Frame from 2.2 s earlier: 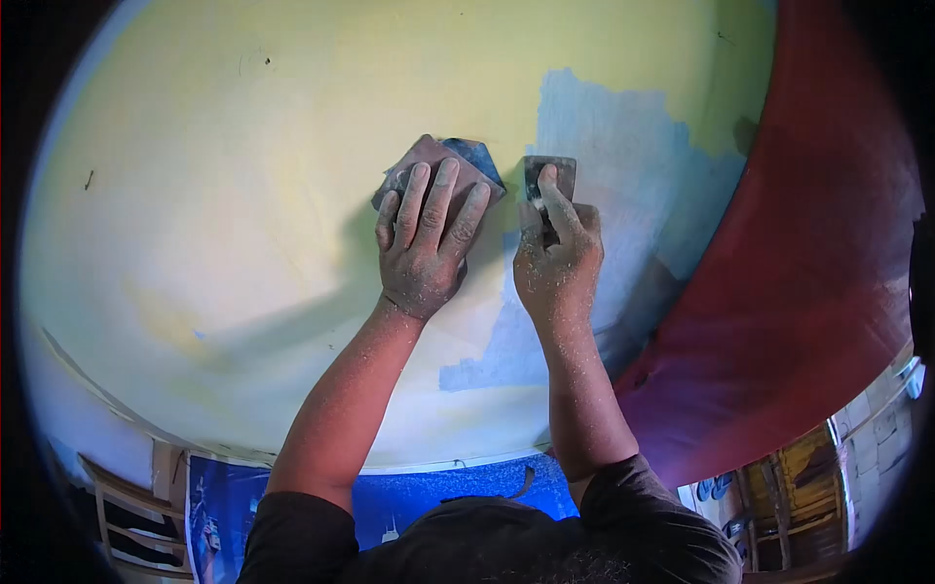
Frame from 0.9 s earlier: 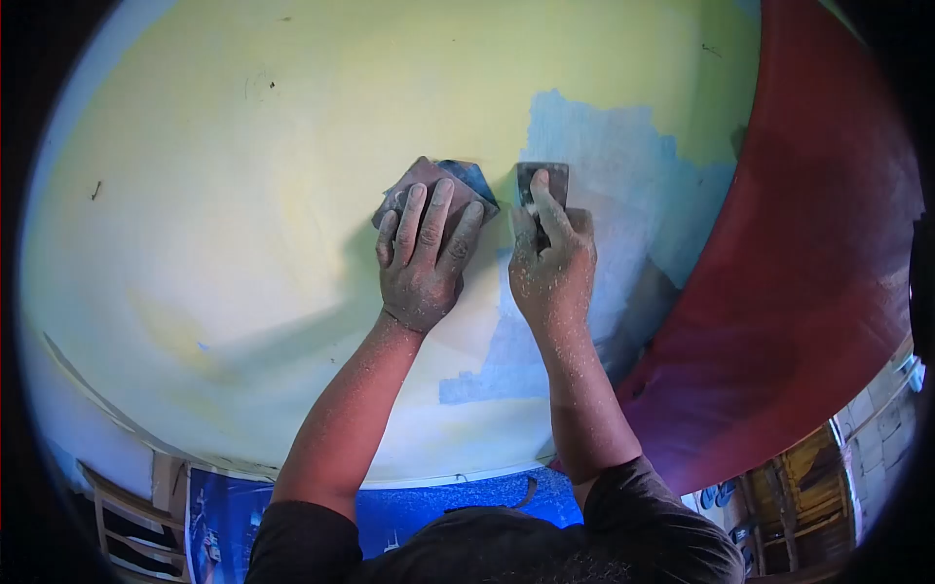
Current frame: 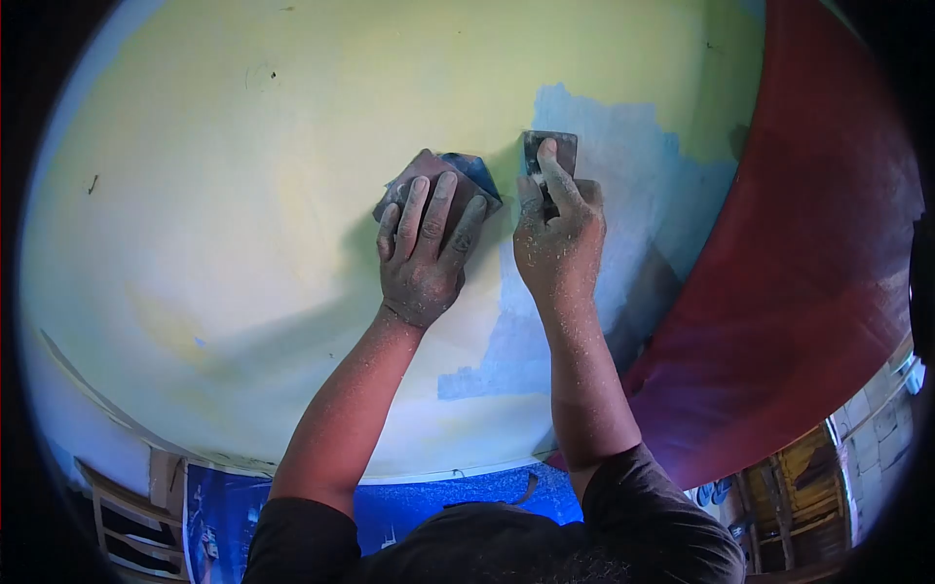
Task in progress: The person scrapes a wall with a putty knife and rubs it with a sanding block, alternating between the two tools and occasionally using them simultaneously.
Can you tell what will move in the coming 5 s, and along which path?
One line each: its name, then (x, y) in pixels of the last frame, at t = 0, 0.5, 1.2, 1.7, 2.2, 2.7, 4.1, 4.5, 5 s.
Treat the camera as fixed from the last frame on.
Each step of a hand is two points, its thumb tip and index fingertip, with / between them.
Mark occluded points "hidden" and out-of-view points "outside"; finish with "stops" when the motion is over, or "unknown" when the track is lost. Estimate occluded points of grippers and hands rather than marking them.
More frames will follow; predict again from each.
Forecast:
metal putty knife: (549, 168) (552, 179) (552, 169) (554, 151) (555, 155) (557, 147) (559, 141) (558, 125) (559, 138)
right hand: (530, 189)/(546, 153) (533, 195)/(547, 159) (534, 187)/(546, 149) (537, 175)/(551, 136) (535, 174)/(548, 135) (538, 171)/(551, 130) (540, 160)/(555, 120) (540, 148)/(557, 109) (541, 157)/(556, 116)

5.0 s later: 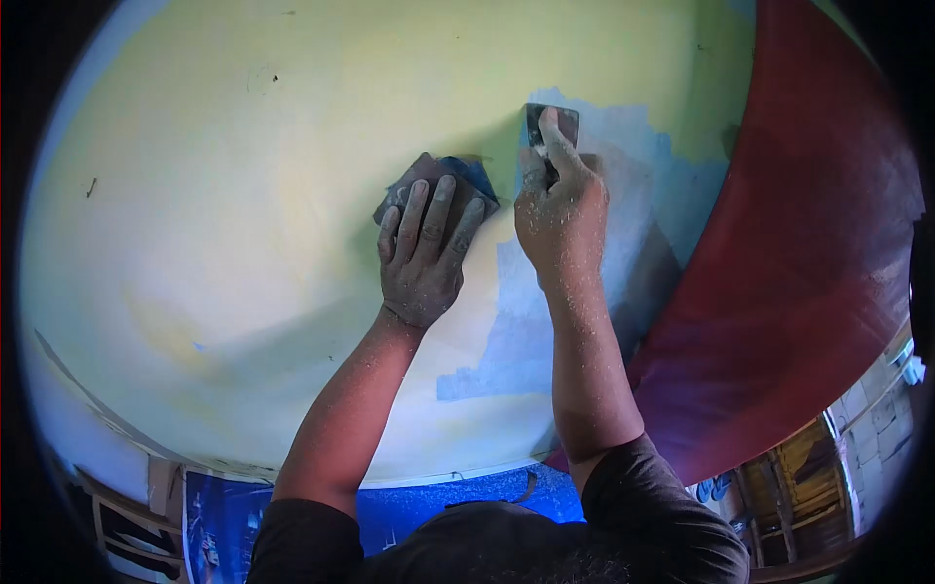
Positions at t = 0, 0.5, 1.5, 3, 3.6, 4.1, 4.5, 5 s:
brown and blue sandpaper pad: (435, 194) (436, 192) (527, 71) (533, 262) (541, 192) (528, 168) (548, 108) (544, 148)
metal putty knife: (551, 139) (552, 120) (596, 301) (612, 304) (607, 303) (627, 291) (659, 181) (646, 158)
left hand: (444, 236)/(476, 202) (444, 238)/(474, 203) (539, 115)/(545, 63) (541, 283)/(551, 252) (546, 222)/(558, 187) (528, 202)/(546, 159) (548, 151)/(572, 109) (538, 190)/(565, 147)
right hand: (534, 158)/(548, 119) (535, 145)/(552, 104) (582, 319)/(604, 280) (600, 316)/(621, 281) (597, 317)/(618, 278) (613, 307)/(643, 266) (646, 188)/(672, 154) (636, 170)/(658, 139)

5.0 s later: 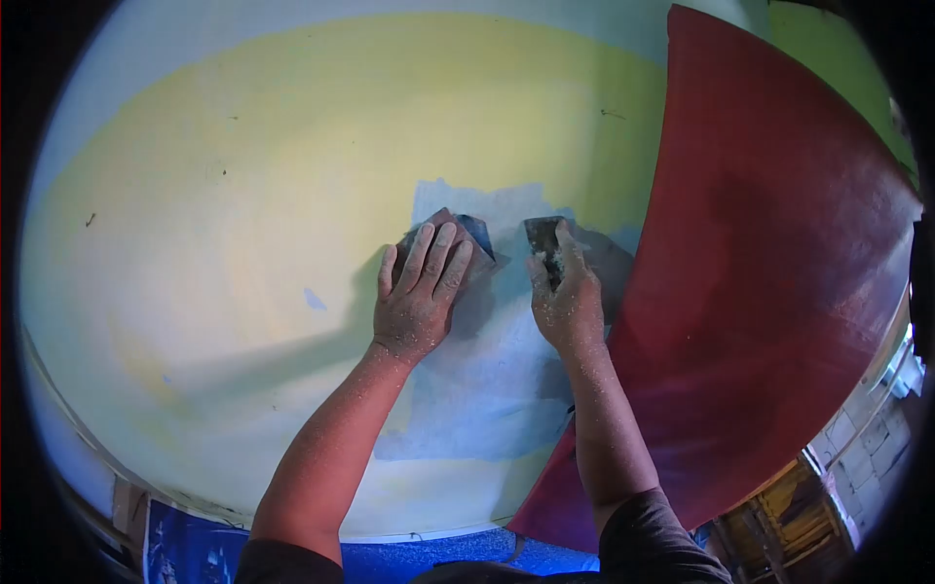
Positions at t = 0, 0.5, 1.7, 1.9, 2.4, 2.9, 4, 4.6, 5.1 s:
metal putty knife: (548, 248) (537, 238) (534, 239) (533, 230) (533, 239) (532, 229) stops
right hand: (535, 261)/(563, 227) (526, 255)/(554, 212) (528, 250)/(551, 211) (524, 245)/(551, 204) (523, 250)/(551, 211) (523, 244)/(549, 206) (524, 237)/(550, 201) (522, 239)/(548, 200) (517, 238)/(544, 199)

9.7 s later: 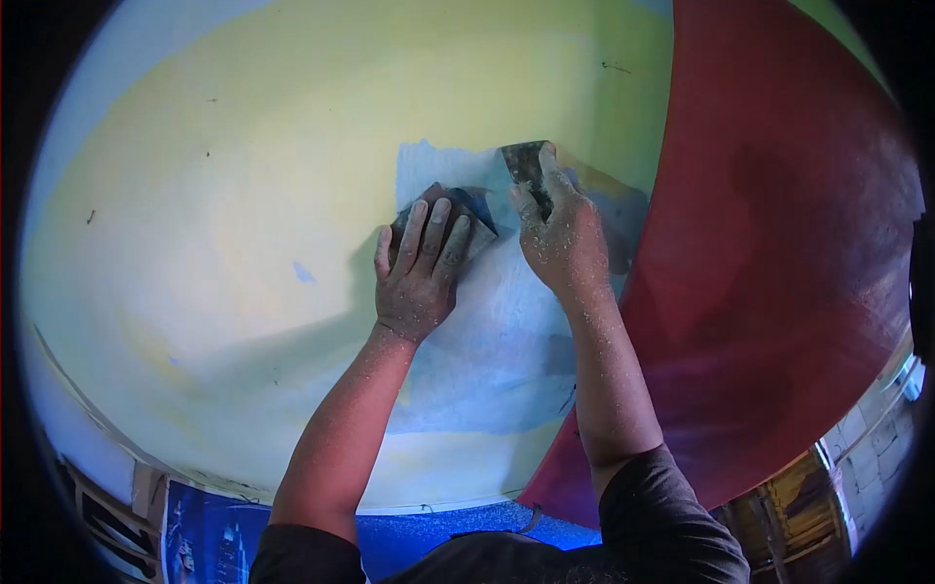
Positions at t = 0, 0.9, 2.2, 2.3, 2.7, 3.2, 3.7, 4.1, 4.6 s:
brown and blue sandpaper pad: (444, 222) (444, 223) (446, 225) (445, 225) (478, 179) (509, 245) (508, 192) (483, 320) (454, 247)
metal putty knife: (529, 175) (533, 178) (537, 184) (539, 183) (557, 322) (559, 372) (562, 369) (577, 330) (561, 226)
left hand: (444, 256)/(463, 220) (445, 257)/(463, 221) (451, 260)/(463, 222) (452, 257)/(463, 220) (481, 216)/(498, 172) (516, 275)/(527, 239) (516, 232)/(526, 189) (489, 339)/(497, 310) (459, 278)/(470, 237)
right hand: (521, 194)/(552, 148) (523, 196)/(556, 151) (529, 199)/(557, 149) (531, 206)/(558, 156) (542, 337)/(571, 292) (544, 392)/(572, 344) (546, 389)/(570, 345) (561, 353)/(590, 309) (550, 248)/(584, 191)

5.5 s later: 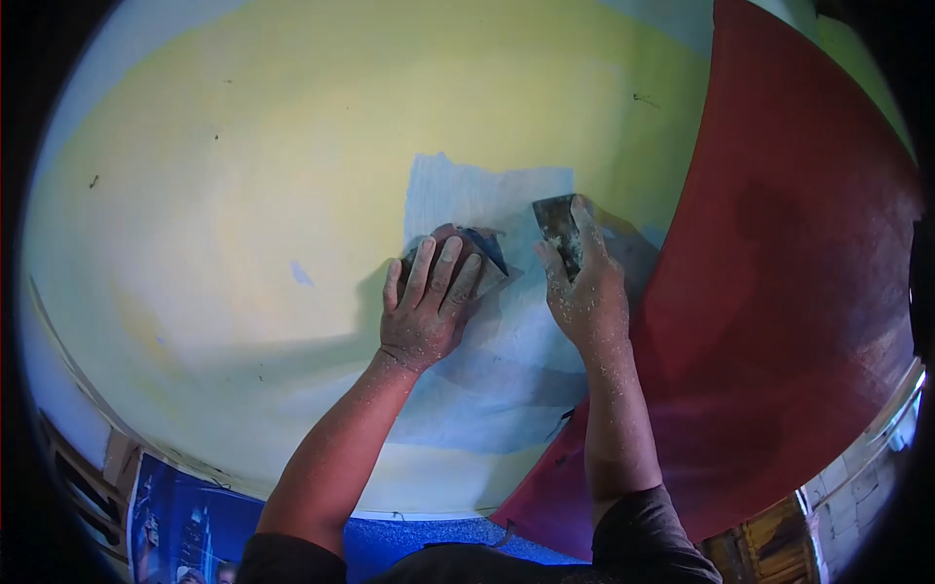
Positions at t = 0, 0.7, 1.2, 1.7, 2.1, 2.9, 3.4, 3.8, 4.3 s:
metal putty knife: (560, 231) (560, 230) (560, 219) (562, 211) (561, 218) (565, 231) (562, 204) (563, 202) (567, 229)
right hand: (544, 248)/(580, 200) (547, 248)/(580, 204) (545, 233)/(577, 188) (546, 230)/(582, 182) (546, 234)/(578, 186) (549, 246)/(581, 197) (547, 225)/(583, 174) (549, 222)/(583, 170) (552, 248)/(587, 196)

